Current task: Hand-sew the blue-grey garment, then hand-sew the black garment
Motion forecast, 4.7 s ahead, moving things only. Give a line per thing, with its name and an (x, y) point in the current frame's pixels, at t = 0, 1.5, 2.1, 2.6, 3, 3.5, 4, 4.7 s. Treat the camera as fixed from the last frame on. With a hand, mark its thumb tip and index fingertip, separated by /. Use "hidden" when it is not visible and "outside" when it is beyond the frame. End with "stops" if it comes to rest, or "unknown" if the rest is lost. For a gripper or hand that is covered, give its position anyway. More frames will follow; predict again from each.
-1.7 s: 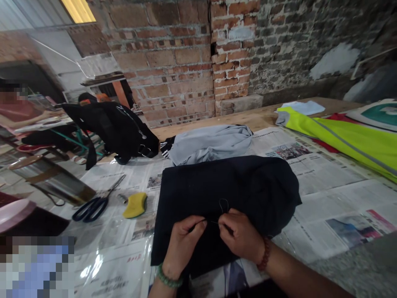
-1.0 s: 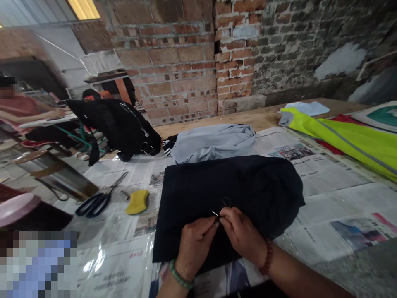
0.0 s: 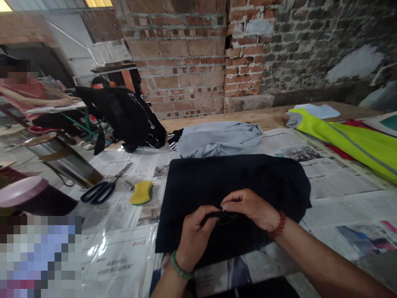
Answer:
sewing needle with thread: (221, 209) (230, 196) (227, 148) (240, 132) (221, 164) (225, 201) (224, 206) (219, 198)
left hand: (215, 217)/(221, 213) (221, 220)/(221, 207) (213, 213)/(213, 218) (212, 213)/(208, 209) (212, 220)/(210, 213) (214, 217)/(211, 219) stops
right hand: (222, 207)/(220, 207) (231, 188)/(233, 193) (229, 152)/(224, 147) (239, 136)/(236, 133) (221, 166)/(214, 167) (229, 205)/(220, 211) (226, 209)/(218, 216) (222, 197)/(215, 199)

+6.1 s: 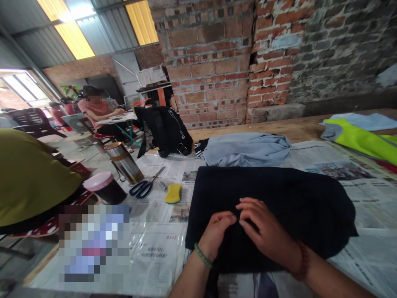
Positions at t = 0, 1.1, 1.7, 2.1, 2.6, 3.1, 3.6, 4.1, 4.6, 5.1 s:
black garment: (265, 215) (266, 215) (260, 214) (259, 215) (259, 215) (259, 212) (255, 211) stops
sewing needle with thread: hidden hidden (249, 171) (252, 150) (256, 142) (248, 193) (263, 196) (253, 228) (250, 228) (254, 225)
left hand: (237, 218)/(234, 224) (243, 225)/(239, 227) (238, 217)/(233, 215) (237, 215)/(230, 211) (237, 215)/(230, 212) (245, 222)/(242, 220) (252, 228)/(253, 231) (247, 225)/(244, 226) (247, 226)/(247, 227) (244, 226)/(251, 229)
right hand: (245, 222)/(240, 224) (248, 224)/(243, 226) (248, 173)/(248, 177) (252, 152)/(251, 152) (257, 143)/(257, 142) (249, 194)/(247, 199) (267, 197)/(261, 196) (264, 238)/(255, 235) (259, 235)/(255, 242) (264, 229)/(259, 229)

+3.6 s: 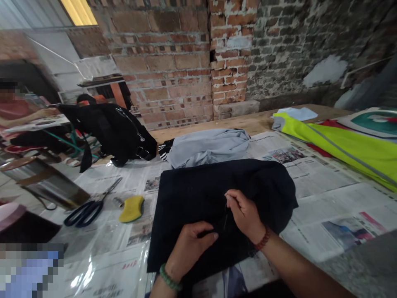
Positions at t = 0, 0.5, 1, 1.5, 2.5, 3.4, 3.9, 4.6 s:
sewing needle with thread: (226, 196) (218, 234) (218, 233) (219, 230) (207, 217) (210, 218) (208, 221) (210, 184)
left hand: (218, 234)/(219, 236) (213, 232)/(210, 233) (213, 233)/(213, 234) (210, 234)/(217, 236) (200, 227)/(207, 224) (201, 230)/(209, 228) (201, 230)/(209, 227) (205, 225)/(208, 223)
right hand: (230, 197)/(225, 197) (228, 242)/(220, 242) (226, 238)/(223, 247) (228, 232)/(225, 233) (243, 218)/(238, 224) (221, 220)/(217, 220) (210, 221)/(208, 222) (209, 181)/(211, 185)

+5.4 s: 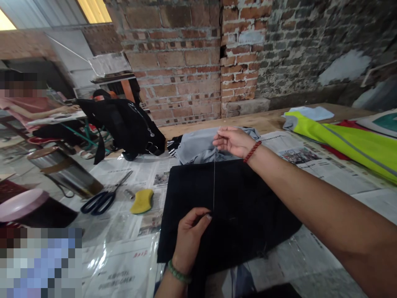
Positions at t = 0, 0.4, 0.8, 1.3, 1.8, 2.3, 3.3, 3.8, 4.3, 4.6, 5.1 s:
black garment: (230, 211) (230, 212) (230, 211) (236, 209) (241, 209) (238, 211) (229, 212) (231, 211) (229, 211) stops
sewing needle with thread: (218, 131) (221, 126) (221, 196) (255, 185) (265, 183) (260, 186) (258, 187) (238, 176) (282, 149) (270, 142) (265, 132)
left hand: (211, 216)/(210, 215) (212, 217)/(210, 214) (209, 214)/(206, 214) (230, 245)/(231, 225) (198, 209)/(196, 207) (184, 205)/(193, 191) (217, 220)/(220, 220) (216, 219)/(222, 222) unknown
right hand: (218, 134)/(220, 132) (219, 130)/(220, 129) (223, 201)/(222, 206) (257, 190)/(253, 191) (269, 185)/(263, 185) (265, 188)/(259, 187) (263, 189)/(258, 185) (241, 178)/(235, 175) (277, 153)/(273, 153) (271, 144)/(269, 144) (262, 134)/(264, 135)

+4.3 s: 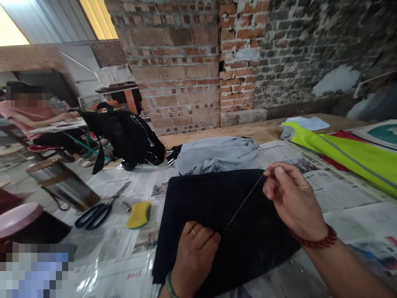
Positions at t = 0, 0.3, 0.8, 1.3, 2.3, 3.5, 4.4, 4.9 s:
sewing needle with thread: (279, 165) (268, 158) (262, 146) (227, 193) (221, 225) (211, 230) (211, 235) (212, 231)
right hand: (275, 169)/(271, 168) (268, 160)/(267, 160) (259, 148)/(262, 149) (232, 192)/(226, 194) (226, 219)/(212, 211) (217, 236)/(210, 234) (220, 241)/(214, 245) (221, 229)/(215, 234)

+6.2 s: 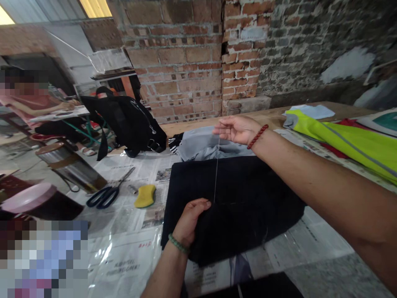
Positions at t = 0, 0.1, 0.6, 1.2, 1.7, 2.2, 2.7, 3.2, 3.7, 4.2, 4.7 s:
sewing needle with thread: (220, 121) (222, 118) (215, 154) (241, 182) (239, 189) (226, 214) (225, 214) (225, 213) (222, 207) stops
left hand: (210, 204)/(207, 205) (210, 203)/(207, 204) (211, 205)/(209, 204) (222, 215)/(222, 216) (220, 209)/(218, 209) (218, 210)/(217, 209) (219, 210)/(218, 210) (220, 211)/(221, 212) (223, 214)/(227, 214) (215, 209)/(222, 211) (215, 208)/(221, 207)
right hand: (221, 122)/(219, 120) (222, 119)/(221, 117) (214, 160)/(214, 160) (244, 183)/(241, 185) (244, 194)/(238, 192) (234, 222)/(231, 228) (234, 222)/(232, 230) (233, 221)/(230, 228) (231, 217)/(226, 217) (230, 190)/(225, 189) (223, 204)/(221, 205)

